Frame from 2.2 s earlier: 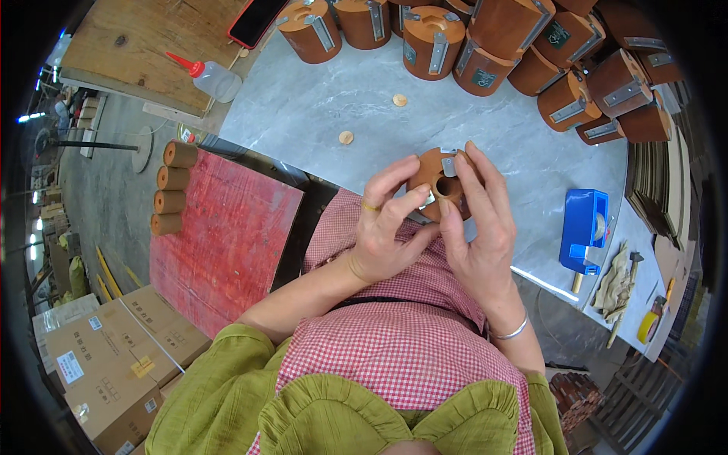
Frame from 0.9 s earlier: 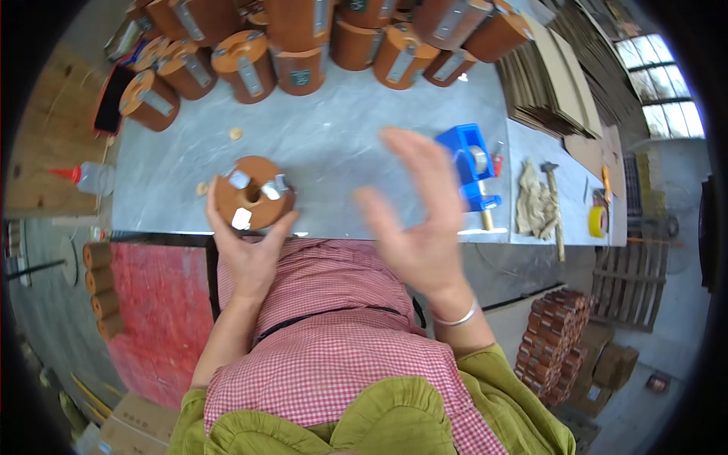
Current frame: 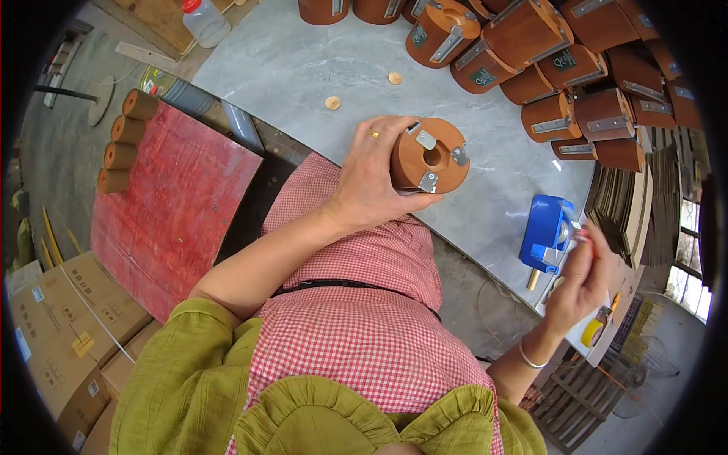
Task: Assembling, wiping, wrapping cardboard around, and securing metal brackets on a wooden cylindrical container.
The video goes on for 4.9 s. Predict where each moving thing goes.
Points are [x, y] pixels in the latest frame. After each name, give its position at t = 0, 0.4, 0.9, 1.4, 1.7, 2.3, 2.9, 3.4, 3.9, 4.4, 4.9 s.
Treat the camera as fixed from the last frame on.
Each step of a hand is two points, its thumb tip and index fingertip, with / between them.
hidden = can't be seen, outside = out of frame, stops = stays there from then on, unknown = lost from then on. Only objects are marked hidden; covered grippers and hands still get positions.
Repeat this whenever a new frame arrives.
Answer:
wooden cylinder with metal brackets: [430, 157] [435, 160] [437, 160] [439, 160] [443, 160] [448, 166] [449, 168] [442, 173] stops
red-handled screwdriver: [580, 233] [468, 194] [459, 191] [440, 179] [438, 178] [448, 167] [450, 164] [468, 164] [444, 242] [454, 231] [450, 234]
left hand: [429, 199]/[410, 118] [436, 199]/[417, 120] [435, 198]/[419, 121] [438, 199]/[419, 119] [437, 194]/[425, 118] [439, 212]/[452, 129] [435, 204]/[459, 128] [417, 214]/[461, 155] [431, 218]/[459, 140] stops
right hand: [579, 244]/[586, 228] [472, 207]/[474, 183] [466, 204]/[466, 182] [470, 200]/[466, 179] [464, 190]/[461, 173] [470, 183]/[474, 168] [476, 186]/[475, 169] [482, 181]/[465, 146] [416, 220]/[433, 156] [409, 225]/[449, 153] [417, 229]/[444, 157]

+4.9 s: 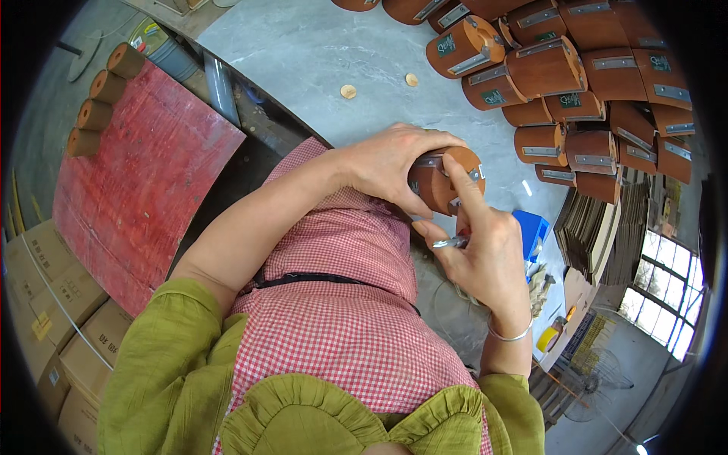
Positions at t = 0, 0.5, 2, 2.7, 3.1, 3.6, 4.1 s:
wooden cylinder with metal brackets: [446, 180] [451, 181] [455, 182] [450, 193] [463, 195] [454, 198] [450, 196]
red-handled screwdriver: [457, 241] [507, 214] [495, 214] [469, 193] [471, 190] hidden hidden
left hand: [426, 221]/[465, 154] [440, 215]/[444, 134] [442, 218]/[448, 142] [430, 219]/[478, 186] [449, 221]/[468, 160] [422, 230]/[466, 183] [418, 231]/[464, 181]
right hand: [419, 231]/[454, 167] [495, 209]/[502, 208] [466, 184]/[484, 197] [465, 175]/[487, 193] [467, 173]/[489, 189] [494, 205]/[470, 150] [479, 228]/[462, 168]

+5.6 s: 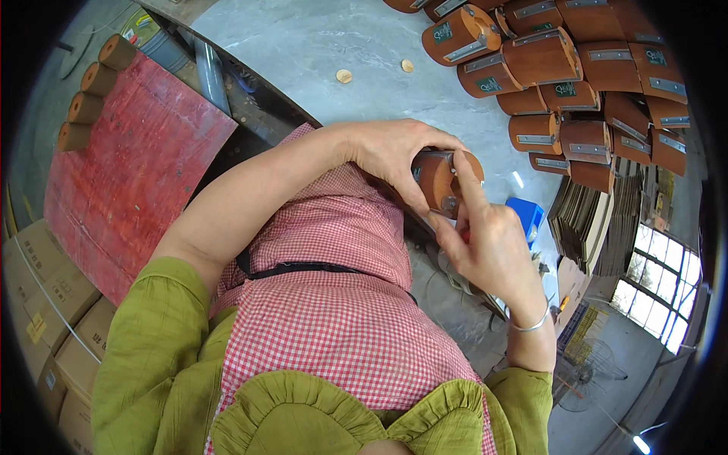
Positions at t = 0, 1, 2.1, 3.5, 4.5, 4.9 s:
wooden cylinder with metal brackets: [447, 182] [442, 178] [451, 152] [451, 158] [450, 158] [445, 157]
red-handled screwdriver: [464, 233] [466, 240] [474, 210] [455, 192] stops
left hand: [415, 213]/[462, 166] [427, 220]/[460, 146] [412, 146]/[444, 143] [412, 165]/[450, 140] [433, 161]/[451, 132] [437, 159]/[442, 125]
right hand: [438, 221]/[461, 158] [440, 228]/[454, 173] [460, 194]/[485, 175] [428, 183]/[463, 157] [426, 182]/[462, 159] [428, 183]/[456, 157]

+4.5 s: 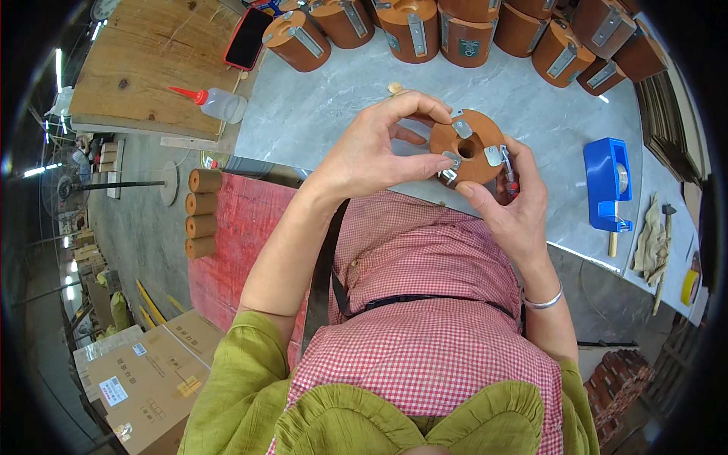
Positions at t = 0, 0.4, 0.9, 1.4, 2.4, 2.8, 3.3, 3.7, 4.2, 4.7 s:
wooden cylinder with metal brackets: [466, 149] [463, 150] [457, 148] [464, 143] [469, 139] [231, 143] [210, 150] [214, 139] hidden hidden
red-handled screwdriver: [510, 175] [506, 175] [508, 176] [534, 168] [636, 171] stops
hammer with wooden handle: [663, 257] [663, 257] [663, 257] [663, 257] [667, 246] [679, 208] hidden [174, 179] [180, 161] [161, 150]
left hand: [445, 164]/[447, 125] [449, 160]/[441, 123] [450, 153]/[431, 122] [462, 166]/[438, 91] [482, 186]/[453, 94] [269, 140]/[212, 137] [228, 134]/[192, 155] [235, 132]/[194, 150] unknown
right hand: [456, 186]/[491, 139] [457, 186]/[486, 140] [467, 177]/[483, 147] [516, 170]/[519, 155] [666, 263]/[671, 256] [666, 273]/[666, 279] [665, 188]/[682, 189] [291, 135]/[240, 117] [275, 123]/[226, 111] [261, 120]/[209, 111]

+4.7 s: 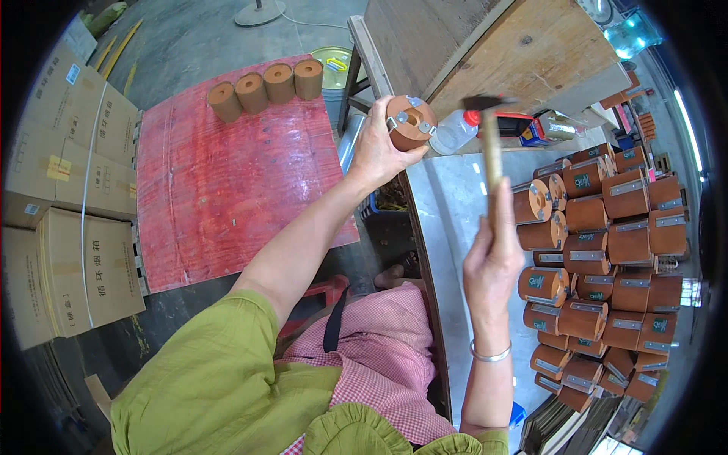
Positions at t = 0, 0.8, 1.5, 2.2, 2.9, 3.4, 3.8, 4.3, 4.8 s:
wooden cylinder with metal brackets: hidden [408, 124] [468, 240] [489, 338] [490, 337] [490, 337] [485, 330] stops
hammer with wooden handle: [493, 165] [473, 176] outside outside outside stops
right hand: [477, 222]/[494, 176] [473, 235]/[487, 189] outside outside outside [474, 370]/[503, 361] [480, 340]/[504, 331] [470, 353]/[510, 342] [459, 362]/[494, 345]

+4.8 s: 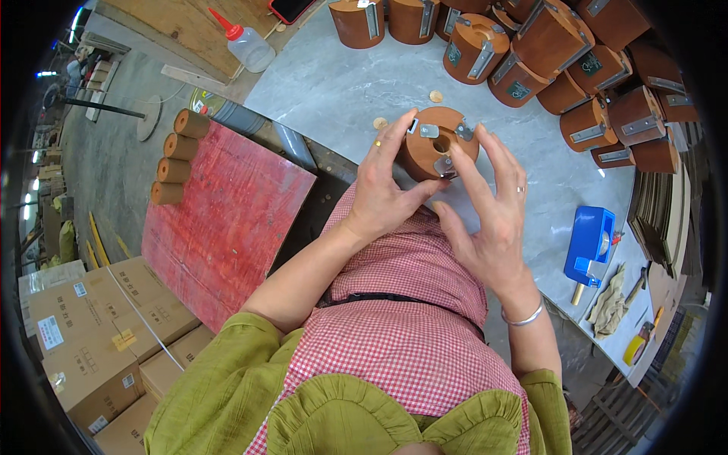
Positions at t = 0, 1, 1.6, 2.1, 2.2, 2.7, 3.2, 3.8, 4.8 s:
right hand: [439, 207]/[446, 155] [451, 154]/[450, 137] [454, 149]/[463, 134] [452, 147]/[459, 136] [448, 158]/[453, 147] [450, 168]/[450, 153] [449, 165]/[445, 146] [446, 160]/[444, 142] [468, 139]/[458, 125]

